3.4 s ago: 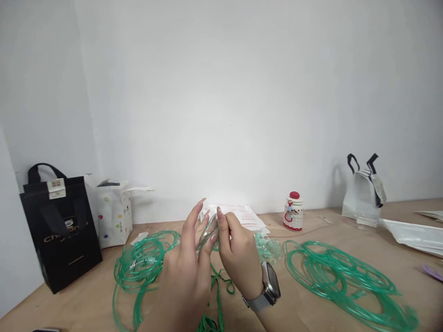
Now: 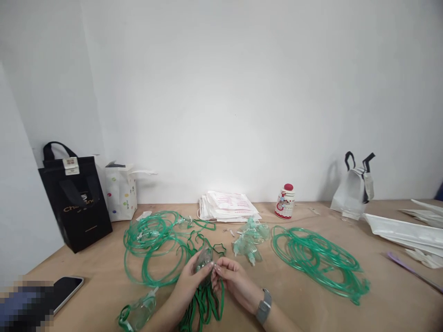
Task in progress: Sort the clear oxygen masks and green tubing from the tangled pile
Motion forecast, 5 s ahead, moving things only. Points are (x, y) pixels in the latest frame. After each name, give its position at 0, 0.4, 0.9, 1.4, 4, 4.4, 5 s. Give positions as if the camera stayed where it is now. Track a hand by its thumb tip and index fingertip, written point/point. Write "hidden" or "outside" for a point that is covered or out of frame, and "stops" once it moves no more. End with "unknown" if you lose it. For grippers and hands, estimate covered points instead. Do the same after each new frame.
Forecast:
clear oxygen mask: (204, 262) (194, 257) (196, 265) (194, 260) hidden (192, 264) (230, 233)
green elastic strap: (221, 284) (221, 260) (215, 273) (210, 277) hidden hidden hidden
bunch of green elastic straps: (203, 300) (203, 300) (203, 300) (203, 300) (198, 222) (202, 231) (202, 231)
left hand: (210, 260)/(208, 250) (201, 252)/(201, 248) (197, 259)/(204, 253) (200, 264)/(201, 252) unknown
right hand: (215, 266)/(216, 272) (223, 262)/(226, 267) (216, 263)/(210, 265) (214, 262)/(212, 275) (211, 209)/(204, 204) (189, 278)/(190, 242) (233, 247)/(226, 225)

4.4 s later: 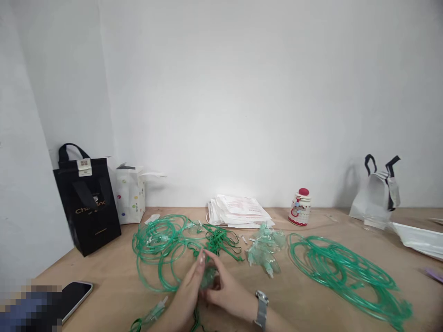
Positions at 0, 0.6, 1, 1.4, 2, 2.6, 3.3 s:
clear oxygen mask: (208, 275) (245, 242) (244, 236) stops
clear oxygen mask: (154, 245) (154, 245) (162, 248) (156, 246) (185, 249) (167, 242) (144, 234)
coil of green tubing: (163, 257) (163, 257) (163, 257) (176, 255) (205, 277) (186, 285) (181, 285)
metal nose clip: hidden hidden hidden hidden (181, 248) (161, 237) (138, 235)
right hand: (203, 291)/(203, 250) (248, 256)/(240, 232) (240, 272)/(231, 250) (239, 272)/(231, 252) (225, 271)/(217, 254) (187, 251)/(183, 263) (176, 267)/(173, 257)

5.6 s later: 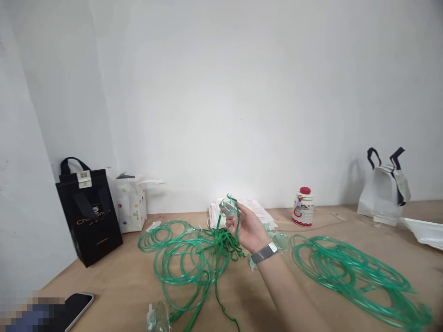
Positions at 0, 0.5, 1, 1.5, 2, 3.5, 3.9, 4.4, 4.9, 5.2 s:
clear oxygen mask: (228, 208) (227, 210) (227, 253) (221, 284) (219, 294) (226, 303) (226, 303) (212, 297) (212, 283) (210, 284)
metal nose clip: hidden hidden (222, 247) (215, 282) (213, 294) (222, 304) (219, 305) (210, 306) outside outside
green elastic strap: (237, 221) (236, 223) (233, 301) (229, 313) (231, 321) (233, 330) (233, 331) (227, 331) (218, 296) (222, 293)
right hand: (233, 201)/(230, 201) (230, 203)/(228, 204) (224, 256)/(225, 245) (224, 297)/(216, 271) (219, 310)/(212, 279) (228, 284)/(227, 300) (228, 284)/(228, 299) (223, 289)/(223, 309) outside/(215, 323) outside/(221, 330)

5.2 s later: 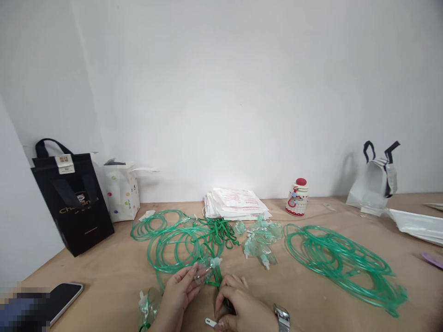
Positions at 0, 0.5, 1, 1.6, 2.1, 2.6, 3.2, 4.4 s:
clear oxygen mask: (206, 271) (207, 273) (207, 272) (207, 276) (211, 279) (224, 280) stops
metal nose clip: (211, 323) (216, 320) (214, 316) (253, 239) hidden hidden hidden hidden
green elastic strap: (217, 279) (216, 288) (214, 282) (234, 293) (218, 299) (237, 294) (238, 297) (228, 304)
left hand: (199, 264)/(200, 266) (199, 265)/(200, 267) (199, 265)/(200, 267) (200, 265)/(202, 268) (204, 266)/(209, 273) (209, 278)/(206, 260) (215, 281)/(209, 297) (210, 274)/(213, 283)
right hand: outside/(216, 314) (215, 305)/(215, 295) (216, 313)/(213, 308) (252, 234)/(252, 237) (217, 290)/(212, 266) (226, 262)/(223, 273) (224, 268)/(223, 272) (225, 264)/(224, 271)

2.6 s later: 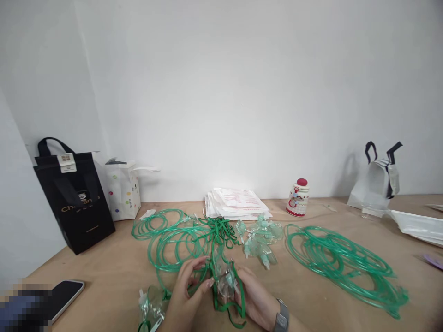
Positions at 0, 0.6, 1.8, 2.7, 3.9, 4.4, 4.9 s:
clear oxygen mask: (224, 279) (225, 278) (223, 277) (242, 246) (218, 275) (216, 288) (221, 270)
green elastic strap: (237, 293) (238, 296) (228, 303) (233, 298) (219, 314) (211, 315) (213, 307)
left hand: (209, 277)/(206, 259) (215, 280)/(209, 296) (210, 274)/(213, 282) (214, 281)/(207, 298) stops
right hand: (227, 262)/(223, 272) (224, 267)/(223, 271) (225, 264)/(224, 270) (240, 246)/(241, 250) (216, 285)/(216, 260) (211, 293)/(214, 304) (222, 269)/(231, 290)

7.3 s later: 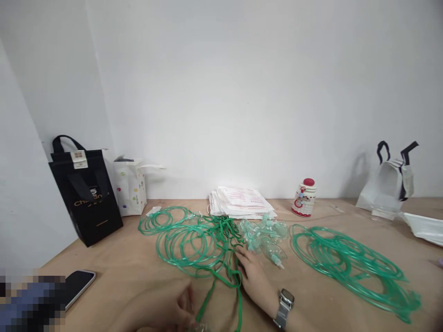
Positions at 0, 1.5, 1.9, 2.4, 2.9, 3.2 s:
clear oxygen mask: (240, 251) (242, 242) stops
clear oxygen mask: (197, 327) (214, 273) (216, 264) (215, 271) (183, 245) (209, 262)
green elastic strap: (211, 293) (238, 282) (233, 294) (234, 296) (225, 299) (232, 273)
left hand: (199, 323)/(193, 313) (215, 280)/(215, 269) (207, 282)/(221, 272) (209, 282)/(217, 269) (188, 245)/(186, 242) (197, 251)/(201, 262)
right hand: (242, 267)/(232, 252) (236, 254)/(234, 259) (224, 270)/(227, 277) (227, 271)/(230, 281) (220, 289)/(221, 299) (247, 245)/(247, 230)

